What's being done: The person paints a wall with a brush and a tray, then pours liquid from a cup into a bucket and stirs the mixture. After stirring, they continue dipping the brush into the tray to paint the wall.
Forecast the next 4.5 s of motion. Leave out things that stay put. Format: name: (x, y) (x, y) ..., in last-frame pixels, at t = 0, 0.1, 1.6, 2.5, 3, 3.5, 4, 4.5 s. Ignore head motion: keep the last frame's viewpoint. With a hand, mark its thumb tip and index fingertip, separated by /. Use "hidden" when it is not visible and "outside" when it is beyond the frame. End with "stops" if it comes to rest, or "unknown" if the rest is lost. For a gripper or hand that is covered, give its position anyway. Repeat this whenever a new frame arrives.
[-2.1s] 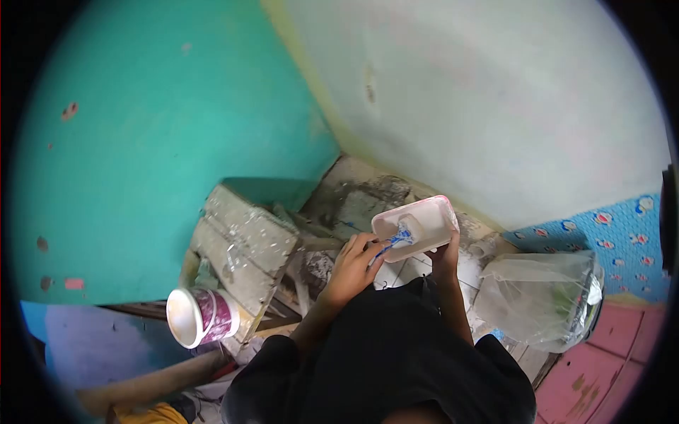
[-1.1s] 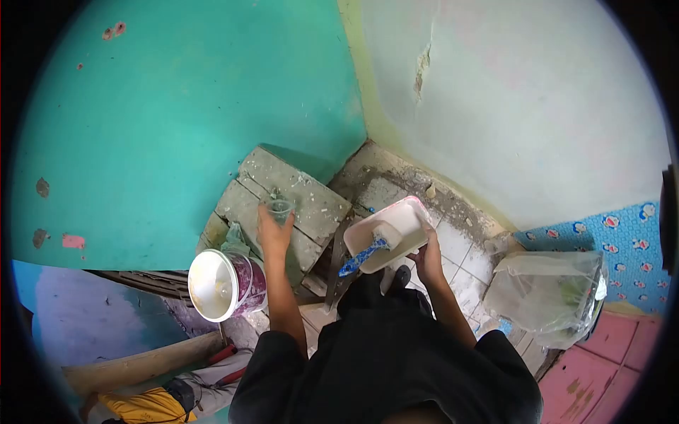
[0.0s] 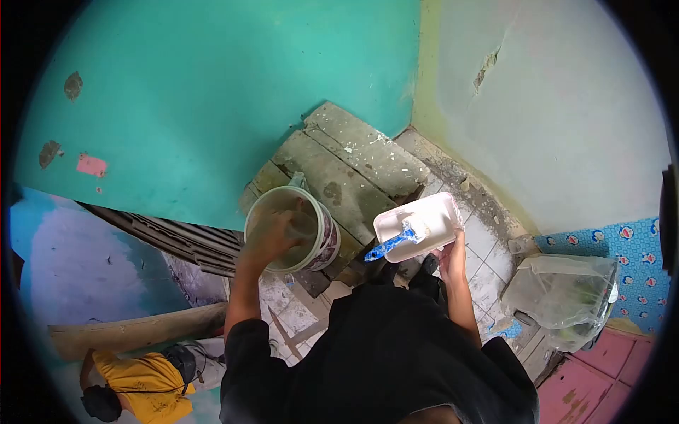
pink rectangular paint tray: (419, 227) (415, 227) (412, 226) (415, 227) (428, 222) (458, 212) (466, 214) (469, 211)
blue-handled paintbrush: (396, 241) (393, 241) (389, 239) (392, 240) (405, 236) (437, 225) (445, 224) (448, 221)
clear plastic cup: (300, 223) (299, 223) hidden (297, 218) (304, 194) (376, 175) (379, 150) (377, 146)
left hand: (301, 238)/(293, 219) (308, 233)/(300, 220) (307, 223)/(308, 227) (289, 238)/(288, 231) (297, 217)/(291, 212) (378, 188)/(374, 184) (380, 161)/(377, 158) (378, 161)/(374, 156)
right hand: (457, 226)/(444, 218) (454, 228)/(442, 219) (449, 227)/(439, 218) (454, 228)/(443, 218) (466, 223)/(454, 213) (496, 216)/(482, 206) (503, 217)/(490, 207) (504, 215)/(492, 205)

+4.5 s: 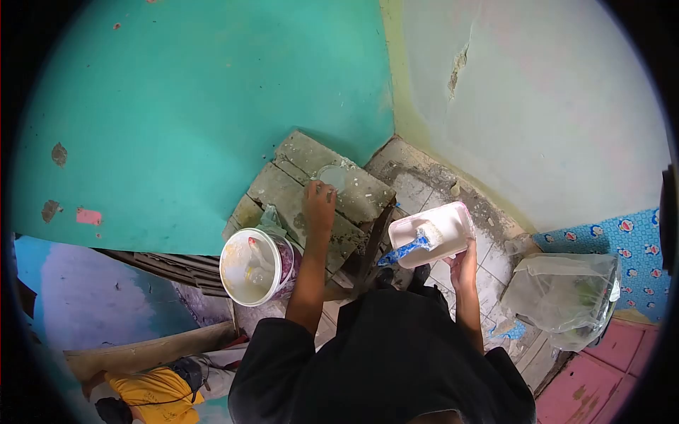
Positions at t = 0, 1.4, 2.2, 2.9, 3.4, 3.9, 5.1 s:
pink rectangular paint tray: (432, 234) (402, 215) (402, 216) (404, 218) (404, 219) (413, 220) (417, 222)
blue-handled paintbrush: (410, 247) (380, 231) (380, 234) (381, 237) (383, 238) (392, 238) (398, 239)
clear plastic cup: (332, 178) (334, 180) (381, 180) (387, 180) (382, 179) (328, 170) (323, 173)
left hand: (335, 193)/(330, 188) (346, 185)/(319, 165) (381, 197)/(384, 159) (385, 199)/(391, 160) (385, 195)/(382, 157) (341, 174)/(316, 158) (336, 173)/(308, 161)
right hand: (469, 237)/(459, 225) (440, 210)/(430, 202) (437, 207)/(429, 197) (441, 208)/(430, 200) (440, 212)/(431, 202) (450, 217)/(440, 208) (455, 218)/(445, 210)

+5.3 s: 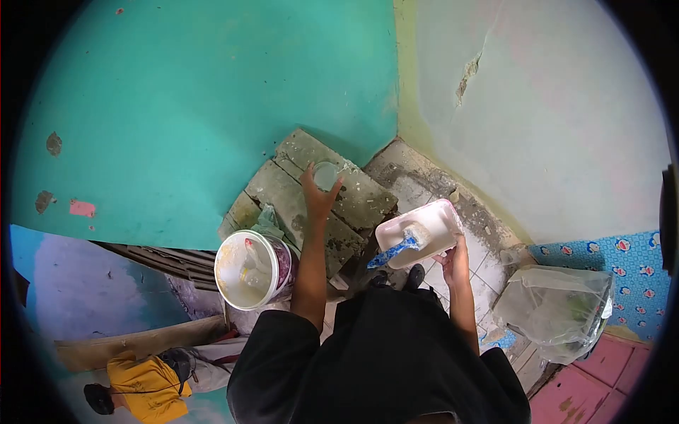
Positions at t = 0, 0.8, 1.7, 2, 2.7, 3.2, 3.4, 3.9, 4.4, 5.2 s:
pink rectangular paint tray: (418, 233) (436, 221) (496, 228) (500, 226) (507, 201) (519, 191) (525, 195) (537, 202) (543, 201) (543, 205)
blue-handled paintbrush: (398, 249) (412, 231) (515, 225) (518, 228) (518, 191) (535, 187) (555, 187) (562, 199) (556, 205) (568, 203)
left hand: (341, 179)/(312, 163) (396, 232)/(380, 200) (504, 233)/(517, 224) (506, 231)/(521, 227) (514, 192)/(519, 191) (536, 187)/(535, 185) (555, 187)/(556, 186) (555, 196)/(564, 199) (556, 206)/(554, 203) (562, 202)/(568, 202)
right hand: (456, 233)/(447, 223) (474, 227)/(464, 216) (526, 225)/(508, 216) (530, 225)/(514, 217) (539, 203)/(524, 196) (552, 192)/(537, 185) (558, 197)/(543, 190) (567, 203)/(551, 195) (570, 202)/(556, 194) (572, 209)/(556, 200)

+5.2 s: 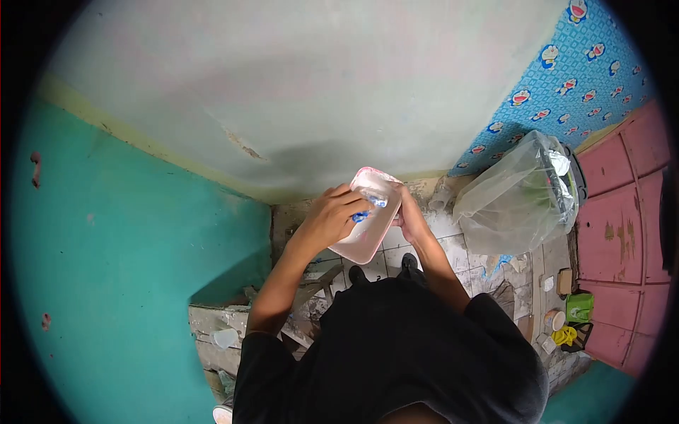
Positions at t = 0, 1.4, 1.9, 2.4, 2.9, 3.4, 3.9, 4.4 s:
blue-handled paintbrush: (370, 209) (369, 196) (370, 224) (356, 238) (366, 200) (361, 213) (342, 214) (344, 219)
left hand: (363, 217)/(369, 208) (364, 205)/(368, 196) (356, 230)/(369, 225) (355, 242)/(356, 235) (365, 207)/(366, 200) (356, 224)/(360, 211) (347, 216)/(342, 211) (343, 218)/(342, 214)

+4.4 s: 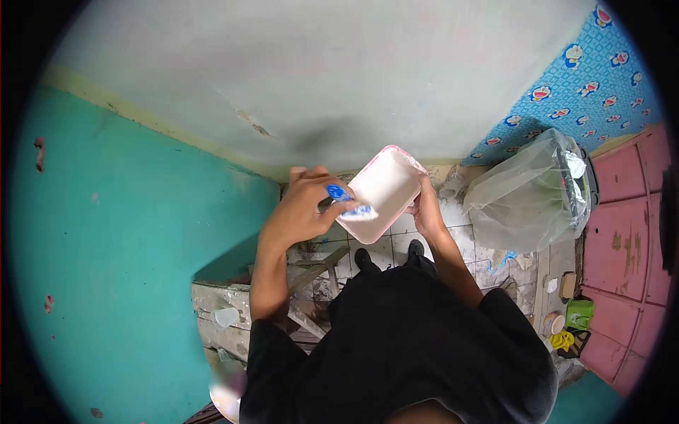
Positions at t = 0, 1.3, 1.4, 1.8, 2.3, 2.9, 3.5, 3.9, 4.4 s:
pink rectangular paint tray: (381, 194) (373, 206) (375, 204) (365, 223) (376, 220) (389, 216) (402, 195) (384, 164) (347, 146)
blue-handled paintbrush: (351, 206) (373, 213) (367, 221) (370, 219) (373, 238) (398, 198) (375, 182) (369, 155) (343, 137)
left hand: (350, 204)/(350, 200) (367, 218)/(372, 212) (361, 227)/(366, 220) (366, 225)/(368, 218) (367, 245)/(371, 238) (393, 207)/(396, 197) (369, 176)/(366, 184) (359, 152)/(362, 159) (334, 135)/(334, 135)
right hand: (420, 173)/(402, 168) (409, 173)/(392, 175) (410, 174)/(394, 174) (396, 195)/(385, 192) (407, 195)/(393, 194) (423, 187)/(407, 184) (439, 170)/(423, 169) (420, 146)/(404, 146) (386, 130)/(373, 131)

